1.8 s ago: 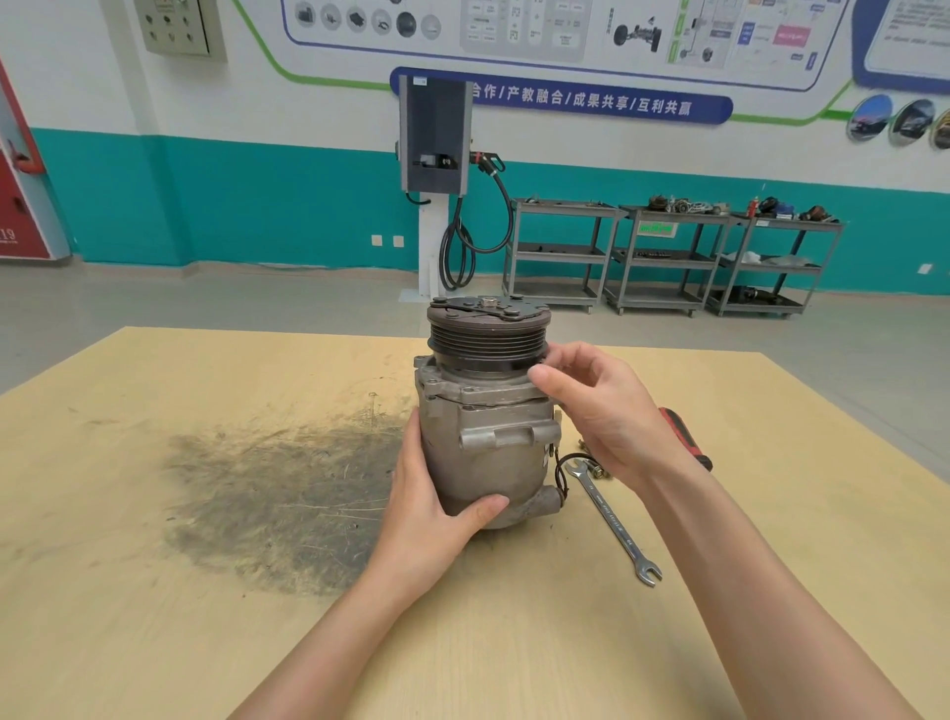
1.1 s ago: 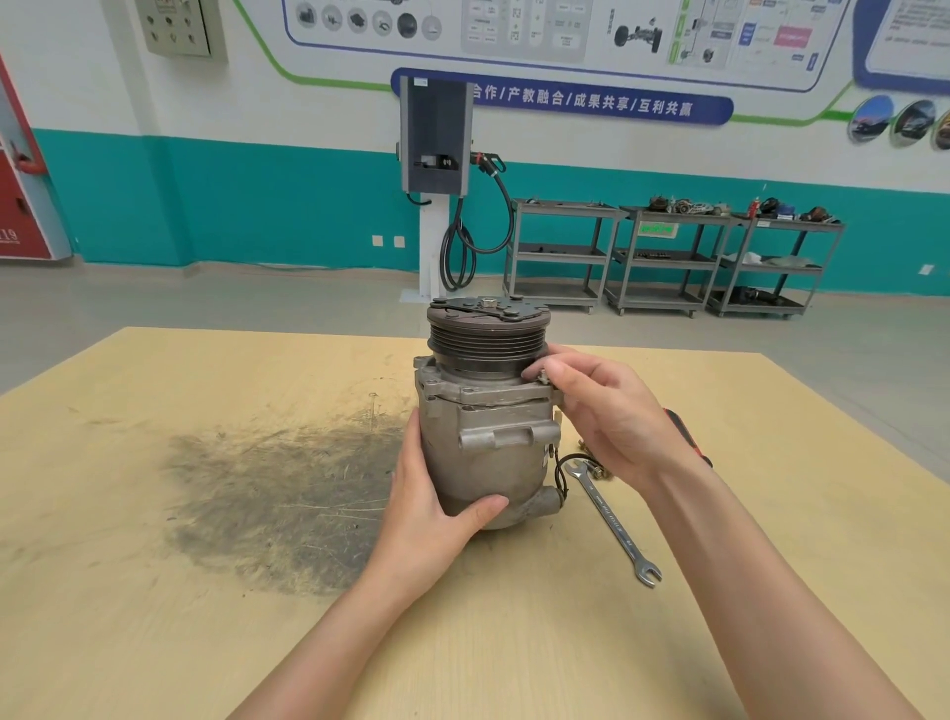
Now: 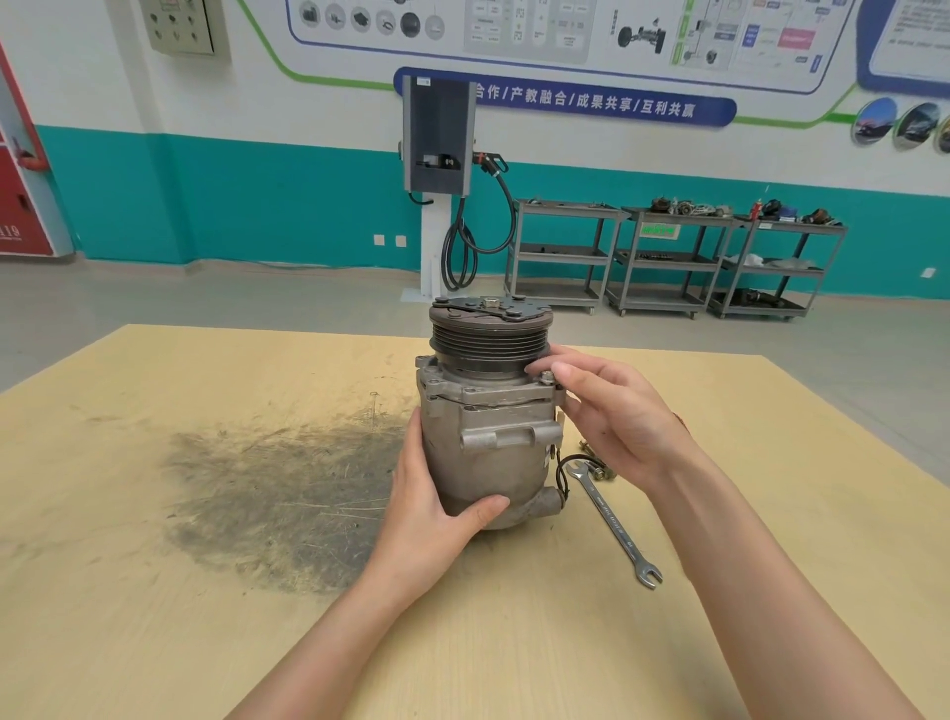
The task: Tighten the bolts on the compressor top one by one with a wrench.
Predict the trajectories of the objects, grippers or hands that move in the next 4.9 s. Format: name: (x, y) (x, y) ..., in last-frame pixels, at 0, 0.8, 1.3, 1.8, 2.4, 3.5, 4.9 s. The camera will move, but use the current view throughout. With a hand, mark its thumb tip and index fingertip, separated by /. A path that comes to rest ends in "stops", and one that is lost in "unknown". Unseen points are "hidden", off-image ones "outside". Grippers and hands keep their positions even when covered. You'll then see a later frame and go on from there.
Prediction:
right hand: (552, 373)/(527, 370) (535, 380)/(543, 379) (531, 381)/(543, 379) (522, 381)/(538, 384) (544, 370)/(531, 373) (541, 379)/(532, 379) (620, 441)/(599, 444)

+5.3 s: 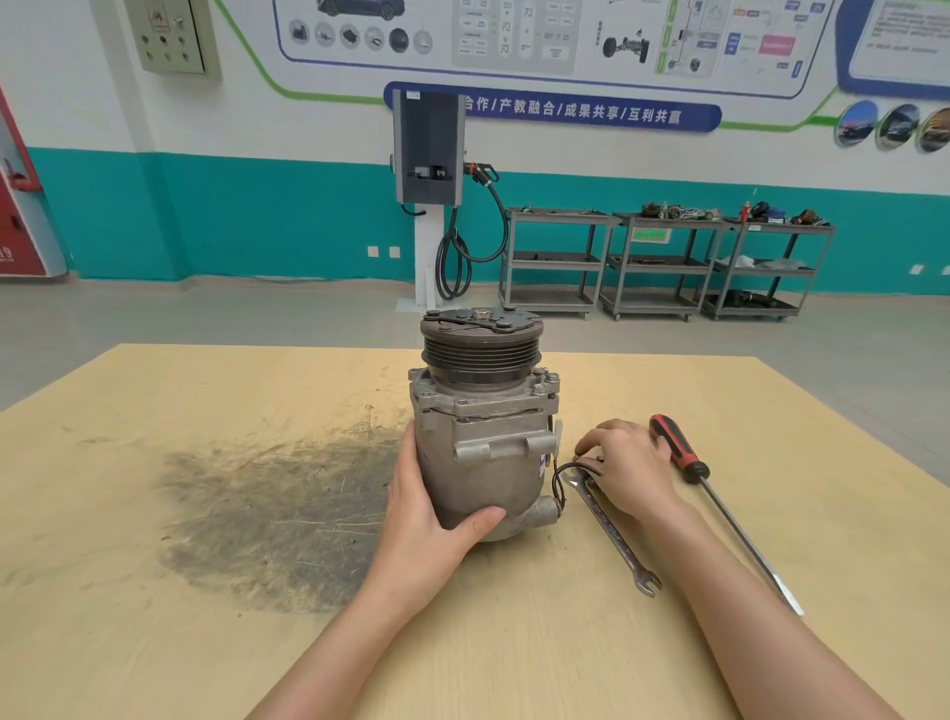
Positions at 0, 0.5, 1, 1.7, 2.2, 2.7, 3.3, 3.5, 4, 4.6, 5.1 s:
small hex bolt: hidden hidden hidden hidden hidden hidden hidden (609, 378) (476, 379) (466, 397) hidden
right hand: (581, 457)/(577, 449) (593, 448)/(593, 448) (597, 461)/(586, 458) (623, 454)/(613, 448) (613, 467)/(610, 460) (591, 446)/(586, 444) (594, 431)/(591, 434) (608, 374)/(594, 368) (471, 376)/(480, 365) (462, 388)/(464, 386) (448, 382)/(445, 388)

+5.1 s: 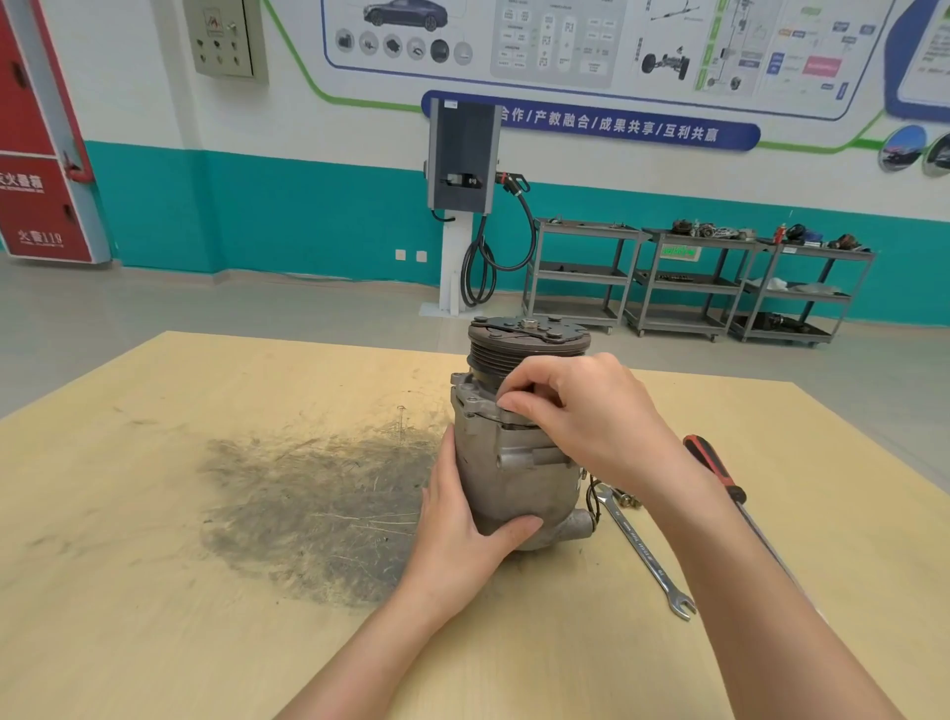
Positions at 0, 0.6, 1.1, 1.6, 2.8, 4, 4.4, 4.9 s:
right hand: (495, 389)/(491, 394) (474, 390)/(511, 399) (567, 341)/(573, 353) (492, 400)/(486, 389) (488, 396)/(508, 406) (489, 395)/(496, 405) (678, 425)/(667, 422) (649, 458)/(646, 462)

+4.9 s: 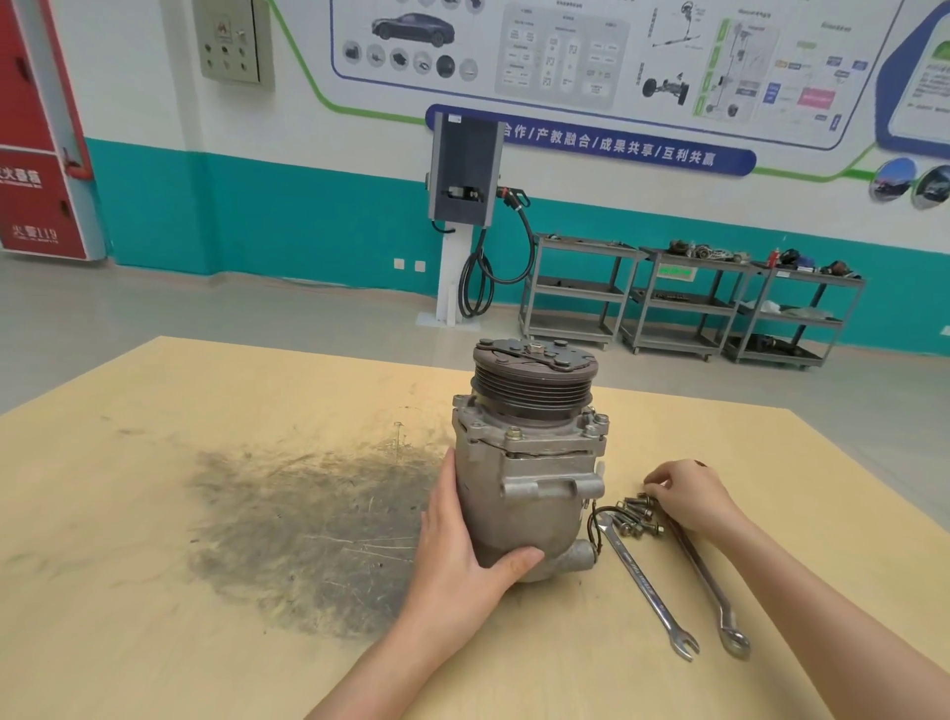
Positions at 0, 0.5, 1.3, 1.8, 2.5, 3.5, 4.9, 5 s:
small hex bolt: hidden (650, 501) (654, 455) (624, 411) (606, 386) (601, 376) (537, 445) (531, 452)
left hand: (541, 549)/(452, 439) (538, 549)/(454, 440) (532, 517)/(464, 371) (531, 521)/(483, 388) (503, 477)/(408, 366) (516, 450)/(485, 384) (521, 497)/(438, 408) (521, 496)/(440, 407)
right hand: (649, 484)/(647, 488) (652, 488)/(646, 491) (658, 457)/(657, 458) (622, 423)/(603, 419) (614, 392)/(591, 388) (606, 382)/(587, 380) (502, 430)/(540, 449) (514, 421)/(542, 438)

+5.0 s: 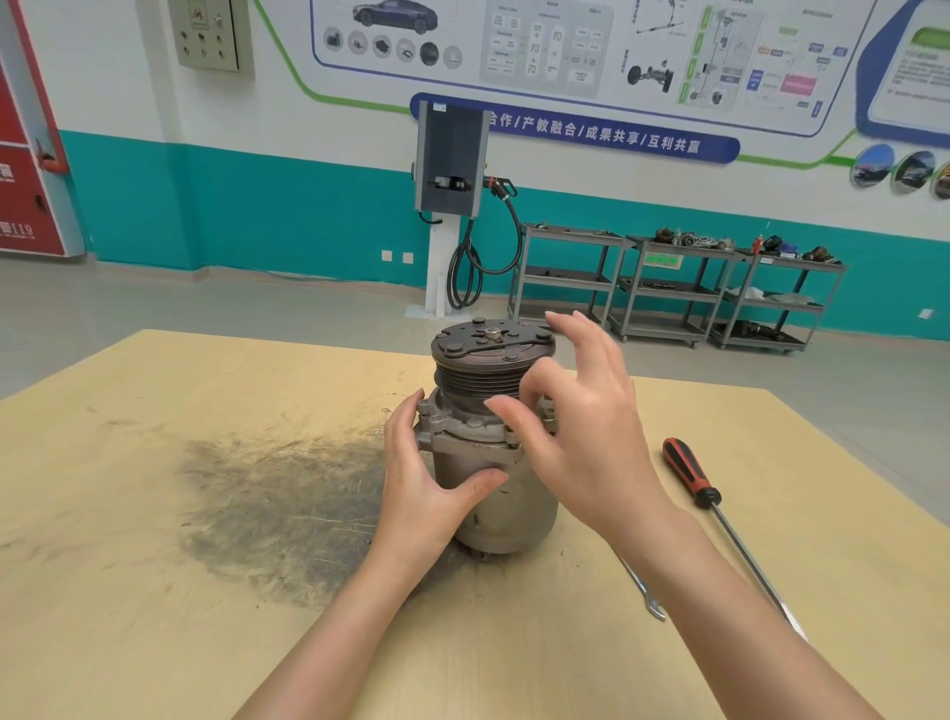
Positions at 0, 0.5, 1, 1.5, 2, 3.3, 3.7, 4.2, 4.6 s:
right hand: (491, 397)/(520, 413) (491, 419)/(490, 413) (508, 412)/(491, 412) (508, 407)/(494, 409) (505, 413)/(492, 410) (495, 420)/(507, 424) (485, 426)/(514, 424) (489, 423)/(507, 426) (502, 420)/(493, 423)

